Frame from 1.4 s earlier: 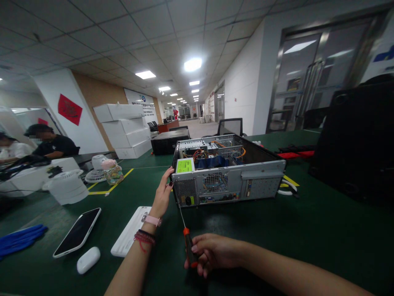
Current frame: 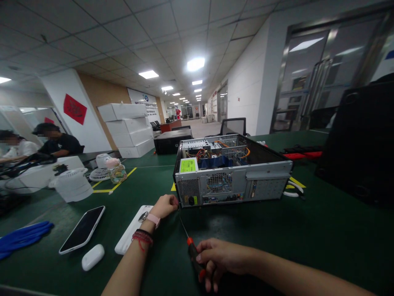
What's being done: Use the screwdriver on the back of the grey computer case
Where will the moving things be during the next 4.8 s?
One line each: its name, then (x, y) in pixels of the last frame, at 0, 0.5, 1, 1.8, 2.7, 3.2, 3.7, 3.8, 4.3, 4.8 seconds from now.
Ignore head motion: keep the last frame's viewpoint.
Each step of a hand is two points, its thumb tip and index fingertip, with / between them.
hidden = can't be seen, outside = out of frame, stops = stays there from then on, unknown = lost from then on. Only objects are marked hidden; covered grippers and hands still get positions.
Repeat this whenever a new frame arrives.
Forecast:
red and black screwdriver: (192, 247) (193, 247) (193, 245) (193, 247) (194, 247) (193, 242) (192, 241) (192, 241) (195, 237) (194, 237)
left hand: (175, 208)/(177, 207) (174, 211)/(177, 211) (182, 206)/(178, 208) (182, 206)/(178, 209) (183, 204)/(180, 209) (171, 189)/(172, 181) (171, 191)/(174, 172) stops
right hand: (199, 261)/(196, 258) (199, 261)/(196, 258) (199, 263)/(195, 256) (200, 267)/(195, 259) (200, 268)/(196, 259) (197, 260)/(194, 253) (195, 258)/(193, 251) (195, 257)/(193, 250) (192, 247)/(195, 247) (195, 250)/(198, 246)

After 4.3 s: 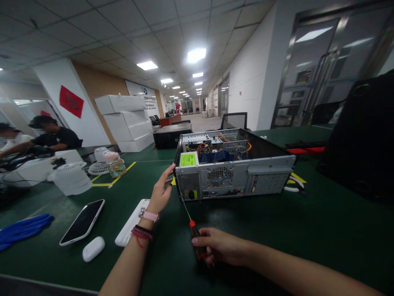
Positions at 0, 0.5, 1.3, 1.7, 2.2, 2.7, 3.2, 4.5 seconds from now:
red and black screwdriver: (195, 230) (194, 230) (195, 231) (193, 232) (193, 232) (195, 230) (195, 231) (205, 232)
right hand: (192, 240)/(195, 240) (195, 243)/(198, 239) (194, 245)/(198, 239) (196, 246)/(195, 240) (195, 240)/(191, 239) (195, 243)/(197, 236) (195, 242)/(196, 237) (202, 243)/(201, 240)

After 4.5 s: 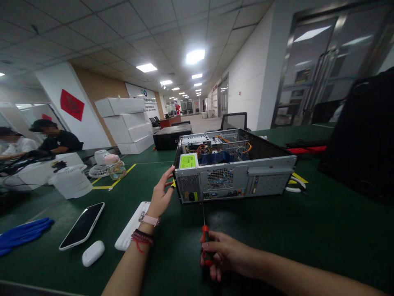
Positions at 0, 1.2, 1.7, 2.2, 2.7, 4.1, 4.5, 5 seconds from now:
red and black screwdriver: (206, 235) (209, 236) (207, 236) (210, 234) (209, 234) (214, 236) stops
right hand: (202, 246)/(202, 243) (206, 251)/(205, 244) (213, 254)/(205, 247) (207, 246)/(207, 242) (214, 248)/(205, 240) (207, 250)/(211, 245) (214, 255)/(213, 242) (213, 250)/(215, 242)

